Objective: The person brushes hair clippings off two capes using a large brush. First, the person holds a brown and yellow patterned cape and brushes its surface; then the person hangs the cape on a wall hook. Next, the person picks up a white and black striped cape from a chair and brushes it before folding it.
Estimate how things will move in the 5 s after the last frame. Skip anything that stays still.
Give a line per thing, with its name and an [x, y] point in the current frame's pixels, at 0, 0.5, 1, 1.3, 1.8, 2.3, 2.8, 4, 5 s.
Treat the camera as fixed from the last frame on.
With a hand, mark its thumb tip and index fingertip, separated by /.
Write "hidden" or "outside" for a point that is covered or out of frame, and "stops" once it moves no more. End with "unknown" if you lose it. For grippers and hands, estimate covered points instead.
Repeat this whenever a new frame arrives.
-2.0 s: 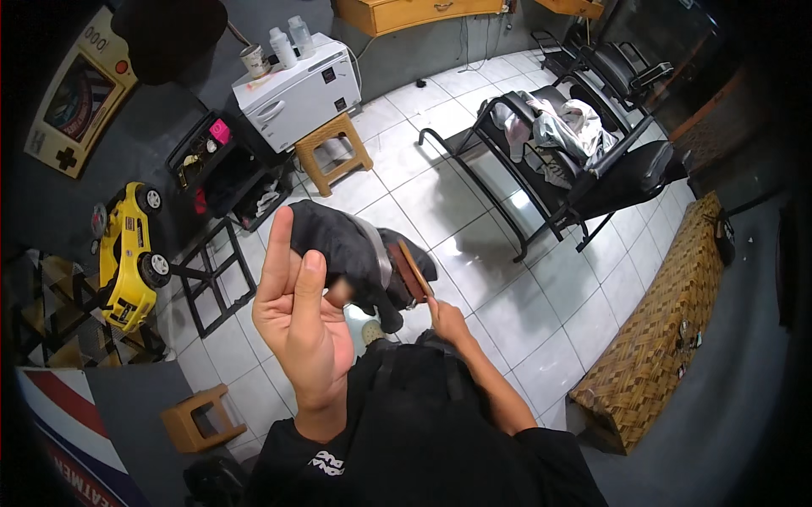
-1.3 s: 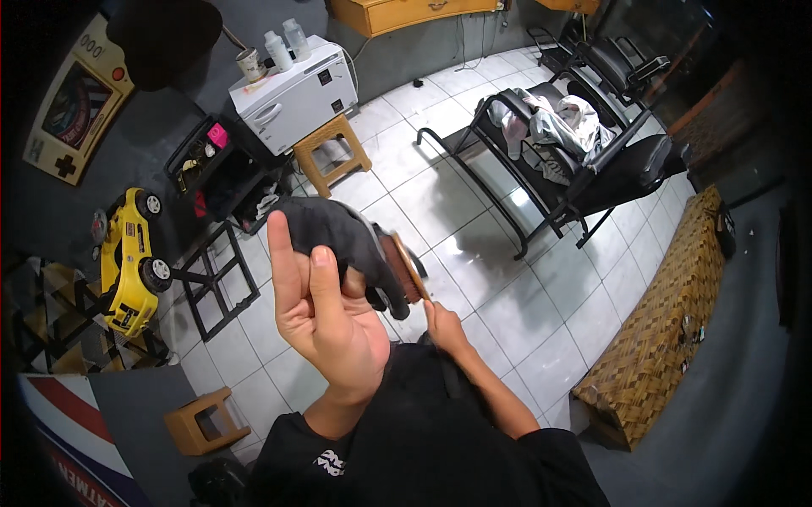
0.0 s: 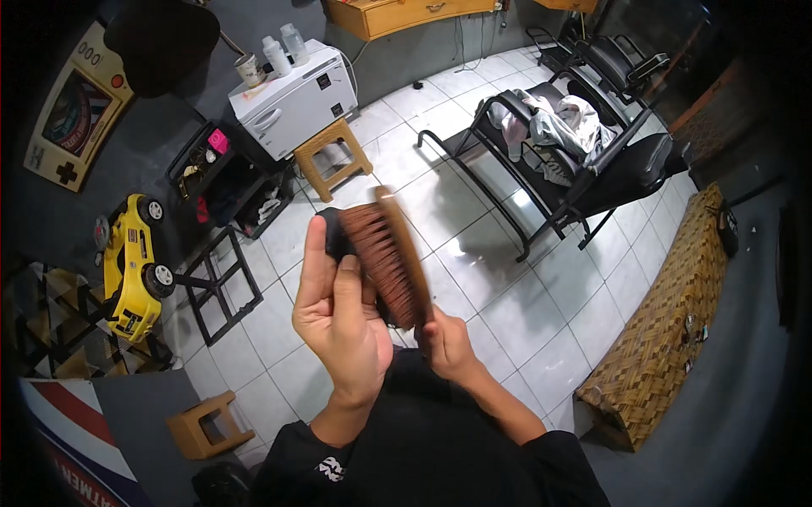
wooden hand brush: [395, 262] [428, 268] [448, 324] [435, 256] [448, 315] [402, 245] [411, 248] [447, 328] [430, 293]
black apron with straps: [335, 234] [369, 266] [382, 270] [394, 278] [399, 258] [374, 262] [372, 273] [368, 304] [346, 323]
left hand: [350, 258]/[317, 217] [345, 261]/[319, 215] [345, 263]/[323, 216] [370, 262]/[363, 226] [350, 256]/[344, 222] [330, 257]/[337, 241] [320, 264]/[328, 255] [269, 254]/[261, 278] [291, 286]/[298, 274]
right hand: [428, 317]/[425, 325] [450, 310]/[446, 325] [455, 327]/[464, 340] [453, 307]/[447, 325] [457, 321]/[462, 334] [427, 291]/[426, 299] [442, 293]/[438, 316] [454, 330]/[463, 338] [439, 320]/[453, 328]

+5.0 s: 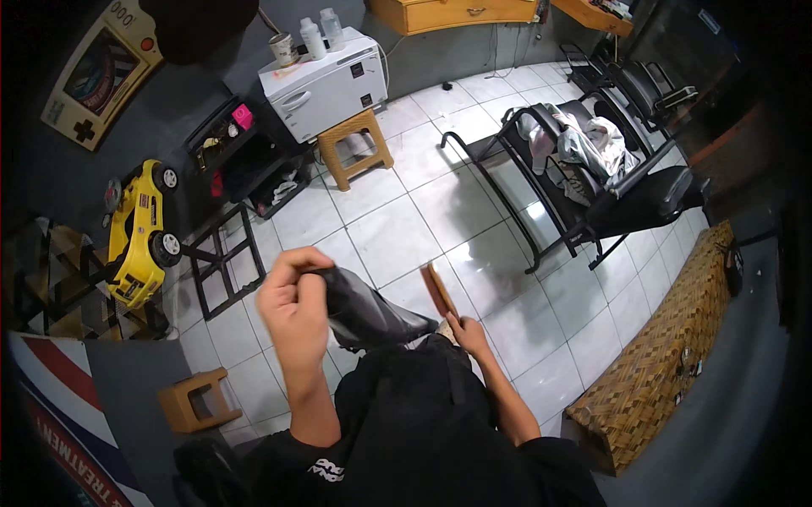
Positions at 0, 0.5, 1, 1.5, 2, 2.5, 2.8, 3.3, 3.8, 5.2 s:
wooden hand brush: [440, 294] [428, 250] [452, 269] [418, 277] [448, 259] [485, 265] [496, 296] [523, 282] [470, 307] [589, 267]
black apron with straps: [368, 314] [386, 280] [381, 297] [377, 315] [361, 305] [413, 314] [424, 302] [440, 310] [427, 339] [425, 284]
left hand: [315, 271]/[325, 260] [384, 303]/[383, 275] [399, 333]/[406, 312] [378, 333]/[384, 319] [397, 323]/[396, 311] [401, 316]/[409, 301] [401, 311]/[412, 294] [406, 315]/[408, 297] [378, 341]/[394, 329] [377, 310]/[393, 279]
right hand: [446, 321]/[459, 331] [375, 337]/[407, 286] [411, 328]/[419, 321] [393, 340]/[405, 332] [412, 328]/[441, 310] [443, 324]/[470, 317] [441, 317]/[456, 314] [458, 334]/[484, 319] [460, 367]/[467, 353] [507, 300]/[508, 297]

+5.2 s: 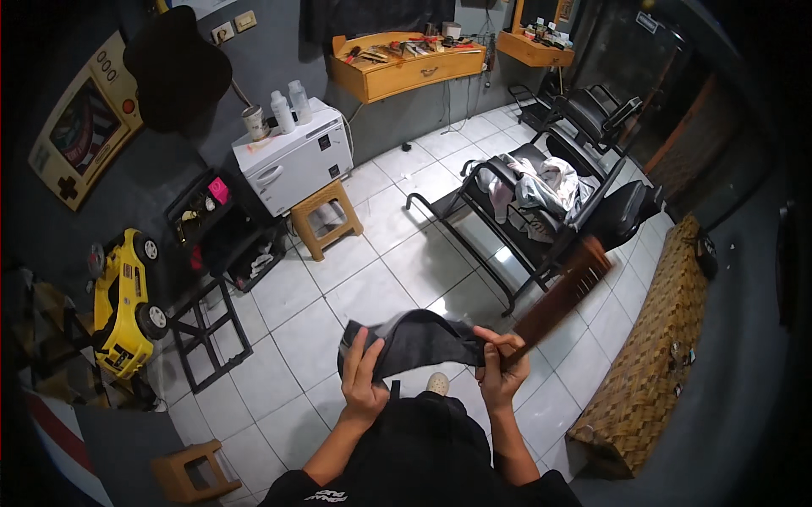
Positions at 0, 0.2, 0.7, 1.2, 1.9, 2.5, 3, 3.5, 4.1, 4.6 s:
wooden hand brush: [558, 302] [440, 323] [467, 286] [424, 379] [427, 354] [544, 316] [420, 354] [438, 309] [482, 304] [487, 308]
black apron with straps: [416, 342] [398, 336] [413, 360] [402, 355] [392, 345] [396, 341] [395, 384] [401, 356] [438, 352] [449, 324]
left hand: [375, 371]/[387, 342] [370, 400]/[384, 391] [358, 367]/[373, 343] [371, 409]/[381, 404] [367, 402]/[378, 387] [343, 374]/[346, 337] [357, 404]/[369, 397] [396, 367]/[384, 325] [431, 340]/[428, 333] [450, 321]/[460, 302]
right hand: [490, 345]/[490, 342] [458, 381]/[456, 372] [472, 355]/[469, 341] [444, 398]/[446, 392] [447, 391]/[447, 378] [473, 354]/[474, 336] [442, 391]/[441, 385] [442, 369]/[444, 362] [485, 359]/[490, 350] [435, 359]/[427, 354]

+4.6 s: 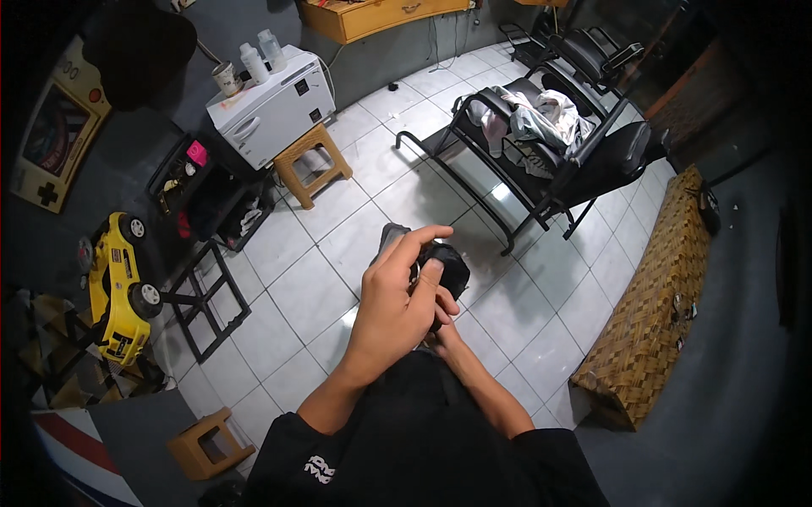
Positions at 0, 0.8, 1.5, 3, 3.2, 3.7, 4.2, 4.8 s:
wooden hand brush: [482, 247] [495, 257] [455, 250] [503, 239] [457, 245] [496, 227] [454, 264] [477, 284]
black apron with straps: [440, 266] [439, 315] [426, 293] [436, 302] [426, 318] [447, 334] [416, 286] [422, 273]
left hand: [437, 262]/[447, 239] [447, 335]/[440, 282] [418, 308]/[433, 300] [388, 302]/[400, 286] [394, 319]/[412, 296] [447, 338]/[433, 336] [411, 291]/[396, 263] [397, 258]/[393, 205]
right hand: [430, 304]/[421, 299] [481, 298]/[479, 289] [432, 323]/[444, 295] [473, 314]/[488, 302] [457, 336]/[471, 317] [507, 282]/[517, 281] [463, 313]/[460, 318] [474, 302]/[478, 310]

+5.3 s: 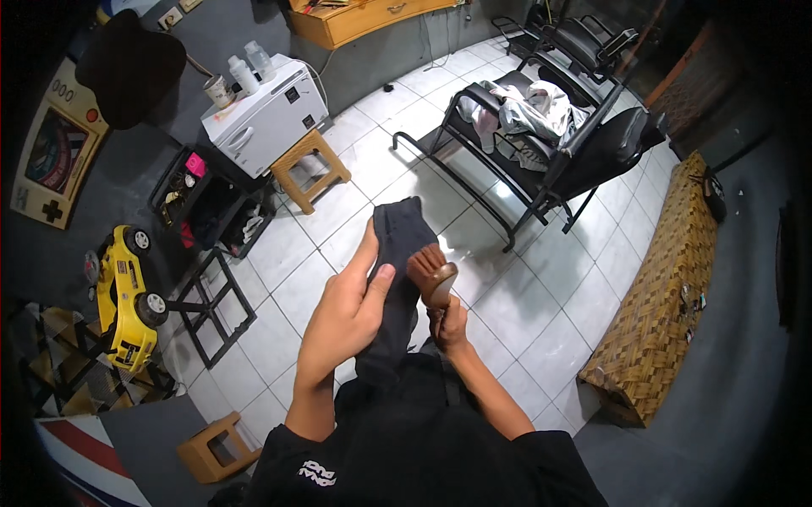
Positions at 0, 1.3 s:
black apron with straps: [396, 279] [383, 309]
left hand: [383, 268]/[369, 220] [353, 282]/[335, 233]
right hand: [429, 304]/[438, 294] [448, 308]/[456, 313]

